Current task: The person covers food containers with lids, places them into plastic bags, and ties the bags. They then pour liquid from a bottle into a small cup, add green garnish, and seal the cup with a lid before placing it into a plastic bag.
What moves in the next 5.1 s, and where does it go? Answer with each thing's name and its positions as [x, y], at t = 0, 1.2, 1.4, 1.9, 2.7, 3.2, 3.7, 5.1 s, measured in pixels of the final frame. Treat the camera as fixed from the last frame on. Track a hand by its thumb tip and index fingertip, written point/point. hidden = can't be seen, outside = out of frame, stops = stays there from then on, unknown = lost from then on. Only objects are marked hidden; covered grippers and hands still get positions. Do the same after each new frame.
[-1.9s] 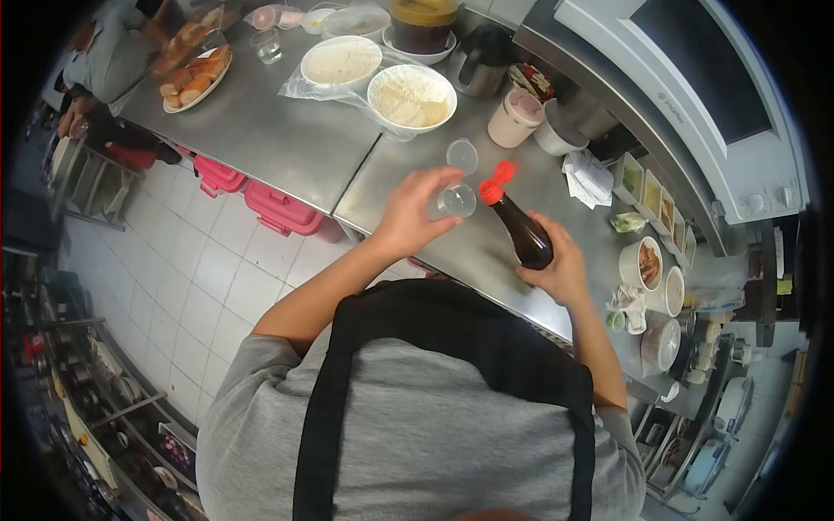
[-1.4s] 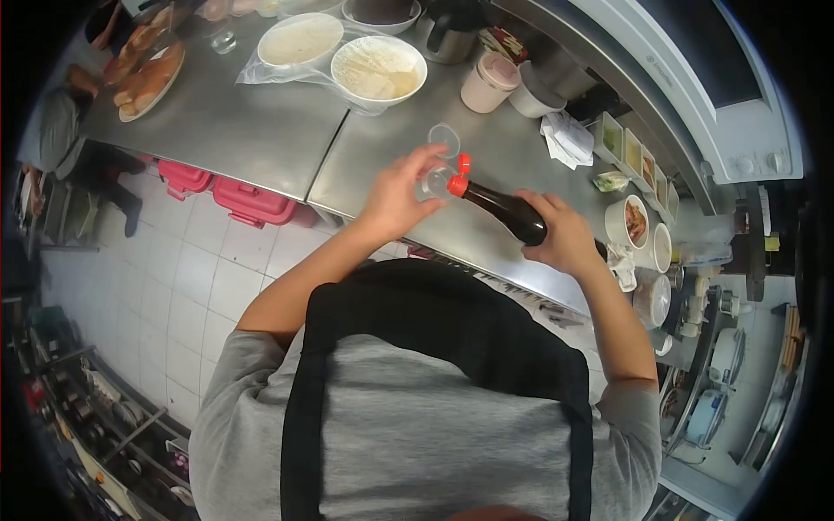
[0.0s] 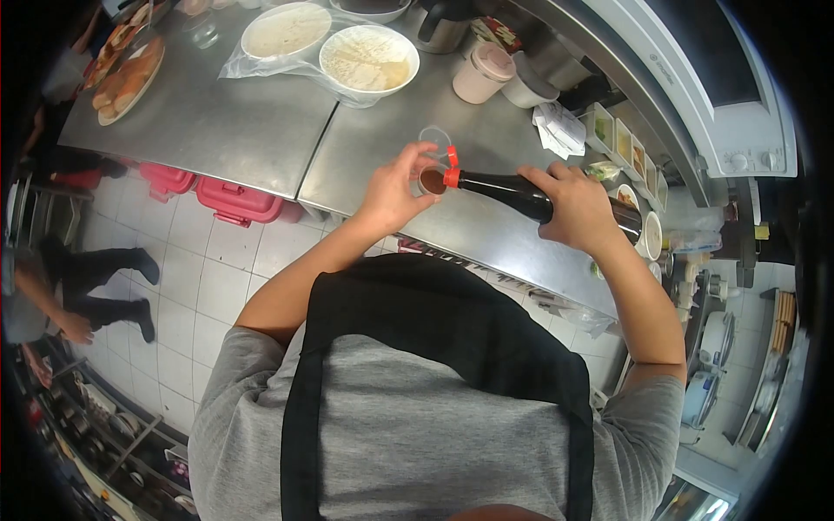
dark sauce bottle with red cap: [537, 199] [558, 214] [550, 203] [534, 156] [530, 151] [524, 150] hidden hidden
small clear sauce cup with hinged lid: [431, 177] [484, 176] [491, 155] [441, 152] [389, 166] [389, 161] stops
left hand: [437, 199]/[433, 149] [484, 196]/[488, 146] [496, 179]/[495, 122] [447, 172]/[438, 117] [392, 184]/[384, 144] [389, 178]/[391, 137] [395, 178]/[395, 140] [392, 173]/[389, 128]
right hand: [556, 226]/[527, 173] [570, 249]/[562, 194] [551, 237]/[555, 180] [504, 173]/[546, 134] [569, 119]/[600, 112] [467, 174]/[509, 152] unknown

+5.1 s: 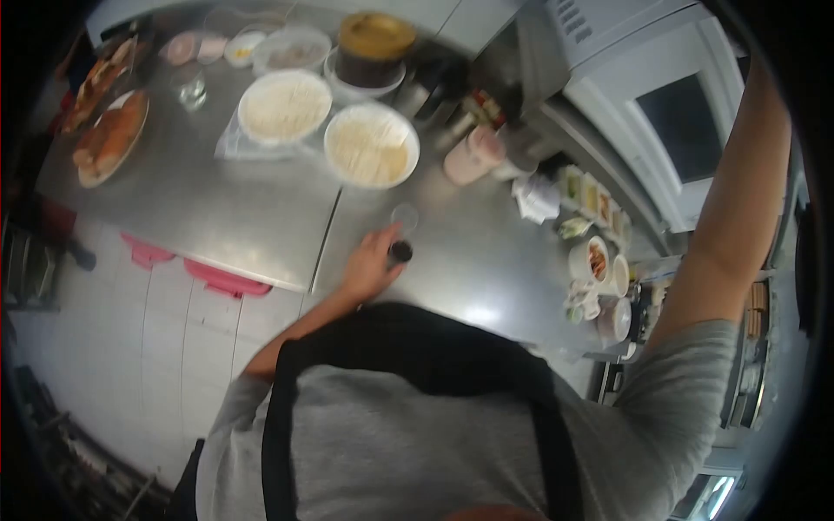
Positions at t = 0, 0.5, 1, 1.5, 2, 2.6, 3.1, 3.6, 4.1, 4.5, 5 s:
small clear sauce cup with hinged lid: [400, 251] [402, 257] [400, 254] [403, 252] [405, 250] [401, 250] [407, 255] [535, 300] [557, 310] hidden hidden
left hand: [400, 266]/[397, 225] [402, 270]/[384, 210] [404, 271]/[401, 233] [400, 248]/[400, 237] [400, 238]/[392, 240] [398, 249]/[392, 237] [403, 251]/[402, 240] [533, 294]/[534, 288] [559, 304]/[558, 300] [523, 404]/[526, 390] [505, 379]/[517, 362]

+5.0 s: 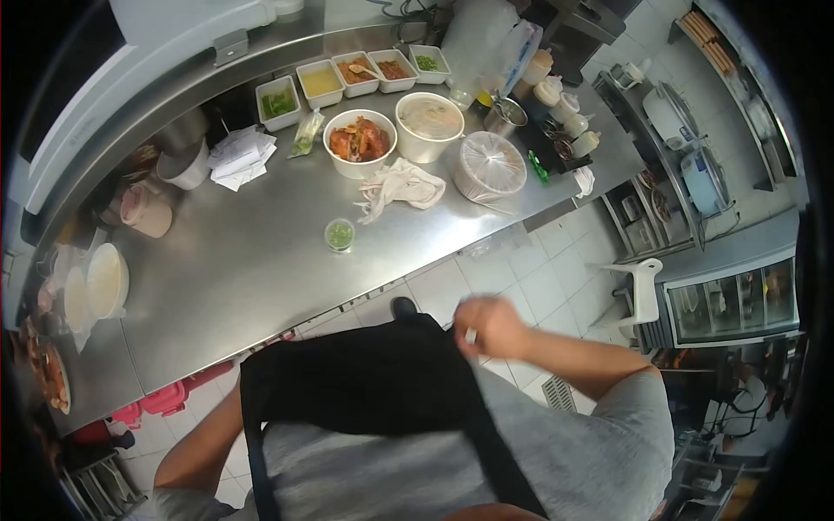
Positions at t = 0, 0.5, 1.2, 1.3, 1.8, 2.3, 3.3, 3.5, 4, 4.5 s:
small clear plastic bag: hidden hidden hidden hidden hidden [516, 61] [538, 115] [467, 113] [373, 196] [355, 219]
left hand: [295, 382]/[301, 354] [379, 366]/[388, 338] [455, 156]/[453, 135] [475, 132]/[472, 112] [527, 112]/[518, 81] [526, 114]/[512, 85] [535, 144]/[548, 129] [449, 135]/[457, 126] [377, 225]/[358, 205] [351, 242]/[324, 216]
right hand: [467, 336]/[463, 332] [537, 37]/[536, 30] [531, 26]/[528, 22] [536, 23]/[535, 16] [549, 22]/[554, 16] [569, 28]/[569, 26] [550, 76]/[546, 75] [498, 112]/[515, 78] [387, 185]/[382, 166] [363, 202]/[342, 165]

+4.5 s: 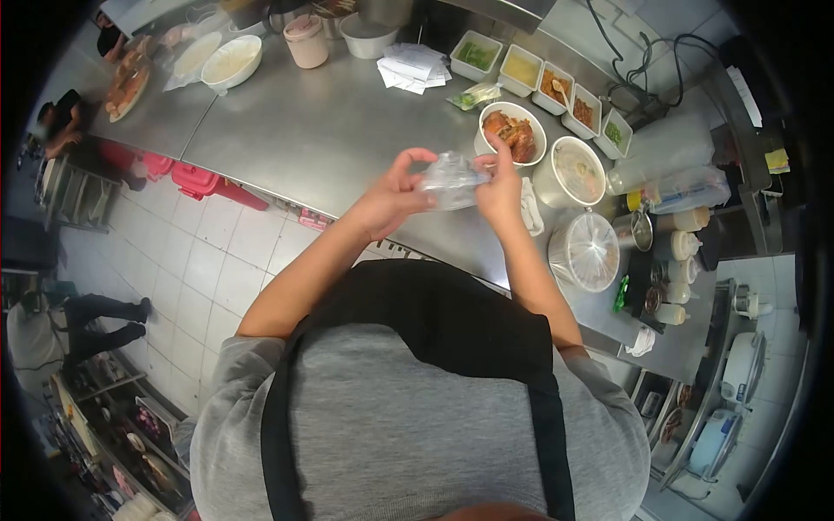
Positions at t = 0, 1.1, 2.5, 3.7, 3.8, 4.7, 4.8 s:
small clear cup of green garnish: hidden [426, 187] [376, 192] [432, 211] [430, 209] [428, 202] [428, 202]
small clear plastic bag: [451, 182] [379, 163] [375, 185] [435, 199] [433, 199] [424, 179] [431, 177]
left hand: [431, 193]/[430, 157] [371, 177]/[368, 160] [381, 217]/[375, 182] [408, 193]/[423, 183] [407, 193]/[421, 182] [448, 218]/[428, 174] [450, 205]/[438, 182]
right hand: [470, 178]/[480, 136] [423, 209]/[425, 186] [387, 209]/[382, 191] [472, 206]/[476, 170] [445, 233]/[456, 181] [416, 207]/[423, 151] [435, 194]/[430, 159]

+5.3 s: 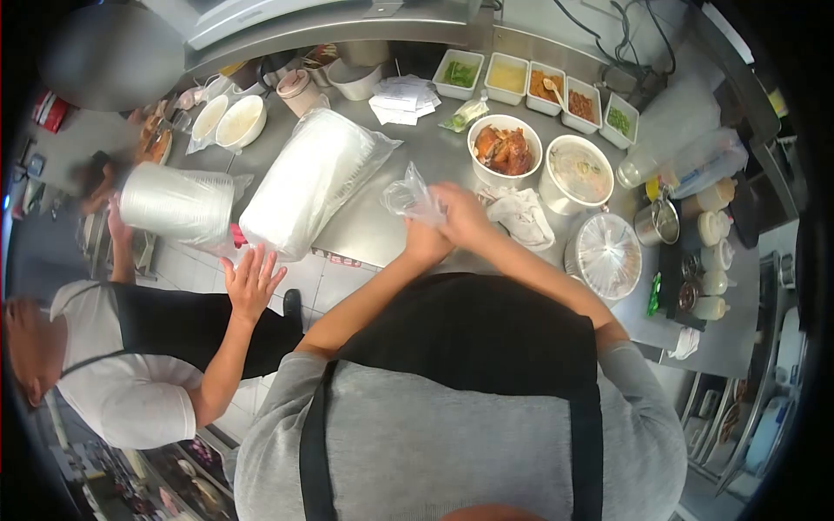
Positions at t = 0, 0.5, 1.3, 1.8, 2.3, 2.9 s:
small clear plastic bag: [416, 201] [451, 200] [488, 228] [462, 209] [462, 209] hidden
plastic-wrapped stack of lids: [310, 182] [310, 182] [310, 182] [310, 182] [343, 214] [482, 225]
left hand: [461, 230]/[450, 200] [468, 215]/[467, 206] [484, 228]/[491, 218] [359, 175]/[337, 134] [291, 212]/[305, 204] [518, 419]/[612, 372]
right hand: [434, 219]/[425, 193] [458, 177]/[450, 162] [492, 248]/[496, 238] [478, 218]/[497, 170] [324, 259]/[357, 200] [538, 510]/outside

